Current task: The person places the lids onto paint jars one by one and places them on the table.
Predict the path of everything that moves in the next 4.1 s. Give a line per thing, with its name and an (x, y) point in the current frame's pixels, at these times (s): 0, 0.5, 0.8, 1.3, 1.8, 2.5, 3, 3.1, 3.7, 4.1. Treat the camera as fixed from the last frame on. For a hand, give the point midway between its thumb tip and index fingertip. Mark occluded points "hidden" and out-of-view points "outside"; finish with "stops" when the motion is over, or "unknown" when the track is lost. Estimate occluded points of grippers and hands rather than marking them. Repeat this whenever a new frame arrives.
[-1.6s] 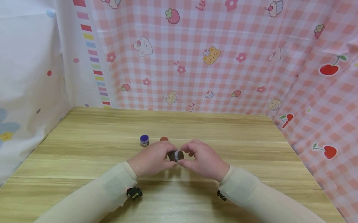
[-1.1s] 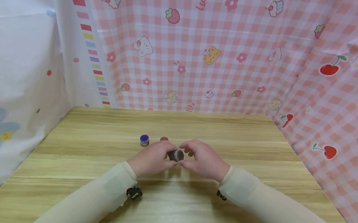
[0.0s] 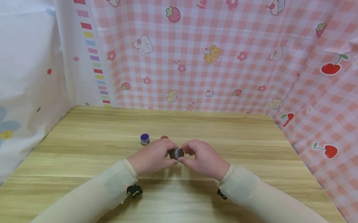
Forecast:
small dark brown paint jar: (173, 154) (173, 154) (173, 154) (174, 154) (174, 153) (173, 151) (164, 148) (161, 147) (143, 144) (135, 148)
round brown jar lid: (180, 154) (180, 154) (180, 154) (180, 154) (181, 153) (179, 150) (170, 146) (167, 145) (147, 142) (136, 145)
left hand: (178, 157) (178, 157) (178, 157) (178, 156) (178, 157) (178, 153) (169, 150) (166, 149) (150, 145) (142, 148)
right hand: (179, 154) (178, 154) (178, 155) (178, 154) (178, 154) (176, 151) (183, 145) (185, 145) (195, 143) (203, 143)

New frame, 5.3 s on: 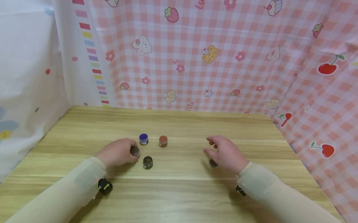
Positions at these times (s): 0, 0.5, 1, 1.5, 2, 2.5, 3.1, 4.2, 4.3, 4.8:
small dark paint jar with white label: (148, 162) (148, 162) (148, 162) (149, 163) (151, 158) (160, 152) (173, 155) stops
round dark brown jar lid: (213, 163) (213, 163) (213, 163) (213, 162) (214, 158) (197, 153) (182, 153) stops
left hand: (139, 155) (144, 154) (151, 159) (151, 162) (154, 158) (163, 155) (177, 156) stops
right hand: (203, 142) (205, 142) (207, 146) (207, 159) (209, 159) (193, 153) (179, 152) stops

